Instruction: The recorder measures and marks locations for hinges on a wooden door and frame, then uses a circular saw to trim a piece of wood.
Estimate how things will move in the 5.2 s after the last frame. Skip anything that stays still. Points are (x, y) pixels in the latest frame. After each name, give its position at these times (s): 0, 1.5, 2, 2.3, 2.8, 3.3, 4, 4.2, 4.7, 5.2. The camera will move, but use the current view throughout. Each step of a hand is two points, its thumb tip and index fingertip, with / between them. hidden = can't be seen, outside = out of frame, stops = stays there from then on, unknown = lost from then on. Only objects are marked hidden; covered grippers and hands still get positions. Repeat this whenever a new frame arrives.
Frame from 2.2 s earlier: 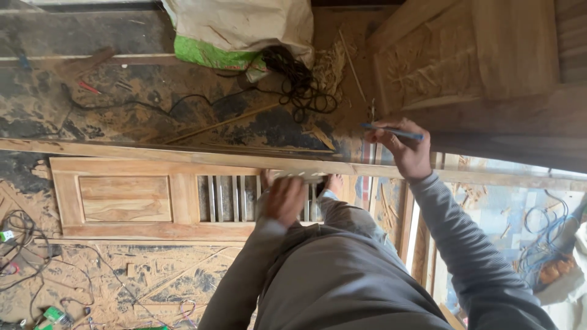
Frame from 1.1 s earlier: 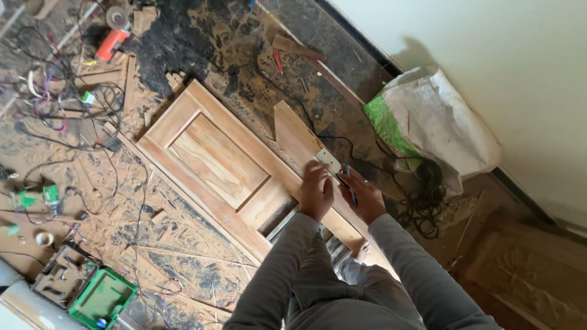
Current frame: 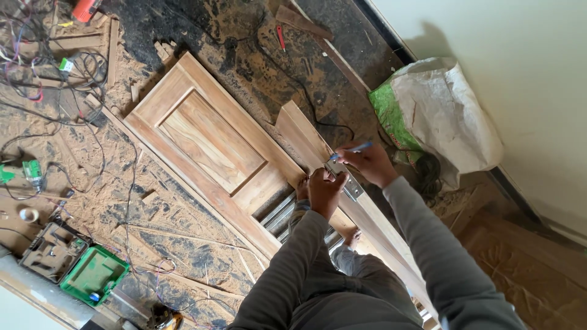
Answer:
steel door hinge: (345, 179) (342, 180) (361, 271) outside outside outside outside outside stops
blue pen: (352, 150) (423, 207) outside outside outside outside outside outside outside outside
left hand: (346, 174)/(335, 179) (342, 179)/(333, 182) (363, 272)/(354, 252) outside outside outside outside outside stops
right hand: (344, 155)/(340, 152) (411, 207)/(412, 200) outside outside outside outside outside outside outside outside

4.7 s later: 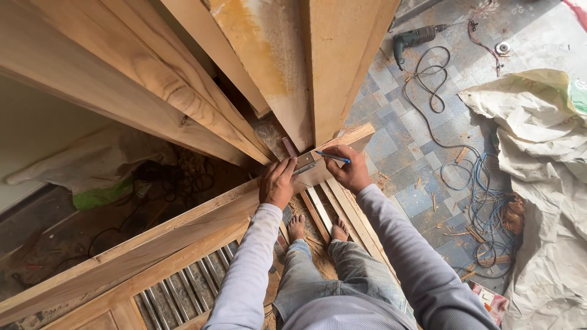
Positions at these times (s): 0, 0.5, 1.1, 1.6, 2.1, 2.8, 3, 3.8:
steel door hinge: (302, 164) (303, 164) (303, 162) (306, 166) hidden hidden hidden (308, 176)
blue pen: (334, 157) (331, 158) (327, 160) (335, 158) (260, 190) (267, 197) (268, 189) (398, 212)
left hand: (296, 175)/(294, 158) (294, 174)/(294, 157) (296, 174)/(295, 157) (299, 177)/(297, 163) (316, 202)/(316, 204) (318, 203)/(319, 205) (318, 199)/(317, 198) (295, 181)/(295, 169)
right hand: (327, 160)/(326, 152) (325, 160)/(320, 151) (321, 161)/(317, 152) (324, 161)/(321, 154) (267, 201)/(264, 191) (273, 209)/(266, 194) (276, 203)/(268, 188) (391, 216)/(393, 209)

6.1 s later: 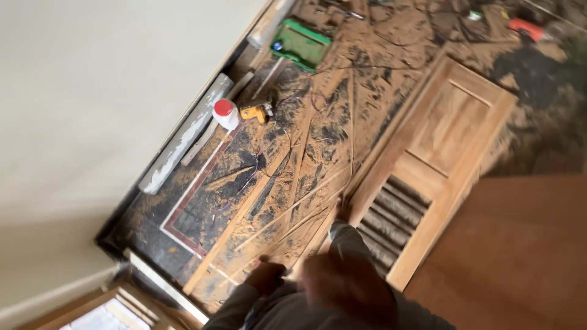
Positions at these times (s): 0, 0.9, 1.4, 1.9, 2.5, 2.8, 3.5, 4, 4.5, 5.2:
steel door hinge: hidden hidden hidden (259, 210) (269, 143) (270, 154) (255, 170) (270, 169) (239, 231) (261, 210)
yellow circular saw: (256, 112) (256, 112) (256, 112) (269, 105) (286, 147) (288, 155) (296, 175) (297, 150) (266, 177) (267, 193)
right hand: (303, 261)/(298, 252) (311, 173)/(314, 179) (275, 113)/(271, 118) (272, 95)/(272, 97) (293, 152)/(292, 147) (300, 166)/(296, 159) (313, 166)/(309, 165) (322, 141)/(321, 143) (281, 169)/(285, 170) (283, 182)/(278, 177)

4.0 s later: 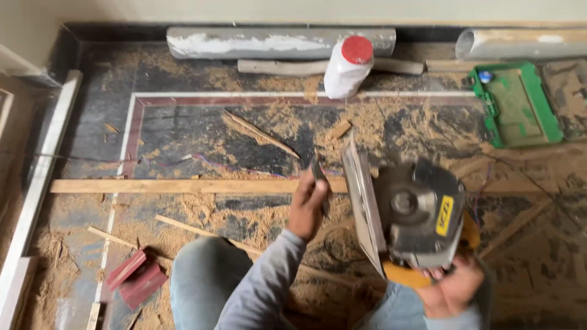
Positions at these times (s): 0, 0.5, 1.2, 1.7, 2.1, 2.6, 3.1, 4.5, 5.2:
steel door hinge: (319, 183) (155, 207) (235, 214) (237, 215) (241, 213) (238, 210) (231, 214) stops
yellow circular saw: (413, 215) (297, 187) (269, 207) (235, 211) (238, 209) (235, 206) (228, 201) (234, 197) (232, 196)
left hand: (322, 182)/(324, 169) (131, 207)/(141, 181) (239, 219)/(234, 203) (240, 218)/(238, 202) (244, 218)/(242, 201) (239, 217)/(239, 199) (234, 232)/(236, 197) (237, 221)/(240, 191) (237, 222)/(238, 190)
right hand: (457, 255)/(448, 252) (327, 204)/(330, 211) (304, 220)/(306, 207) (240, 187)/(237, 177) (253, 188)/(252, 183) (248, 187)/(248, 183) (246, 187)/(235, 171) (247, 183)/(231, 173) (249, 183)/(240, 166)

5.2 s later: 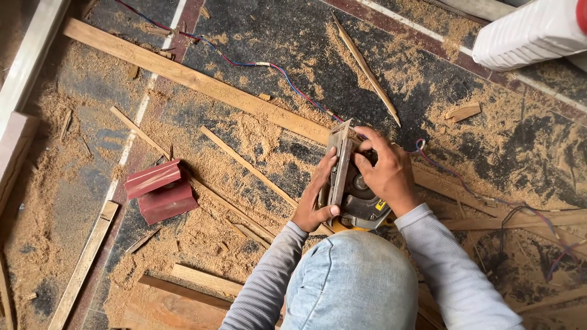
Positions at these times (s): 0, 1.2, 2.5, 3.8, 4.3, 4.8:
right hand: (356, 156)/(358, 129) (354, 157)/(356, 129) (354, 151)/(340, 126) (356, 154)/(354, 125) stops

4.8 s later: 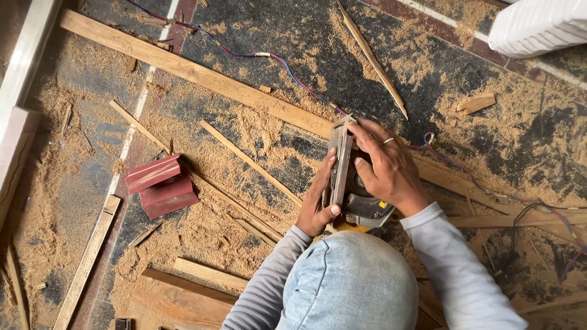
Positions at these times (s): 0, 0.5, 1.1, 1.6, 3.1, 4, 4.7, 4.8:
right hand: (360, 157)/(352, 123) (359, 161)/(353, 123) (358, 160)/(352, 121) (359, 161)/(351, 122) (360, 160)/(352, 121) (357, 156)/(353, 120) (351, 171)/(350, 118) (351, 170)/(350, 119)

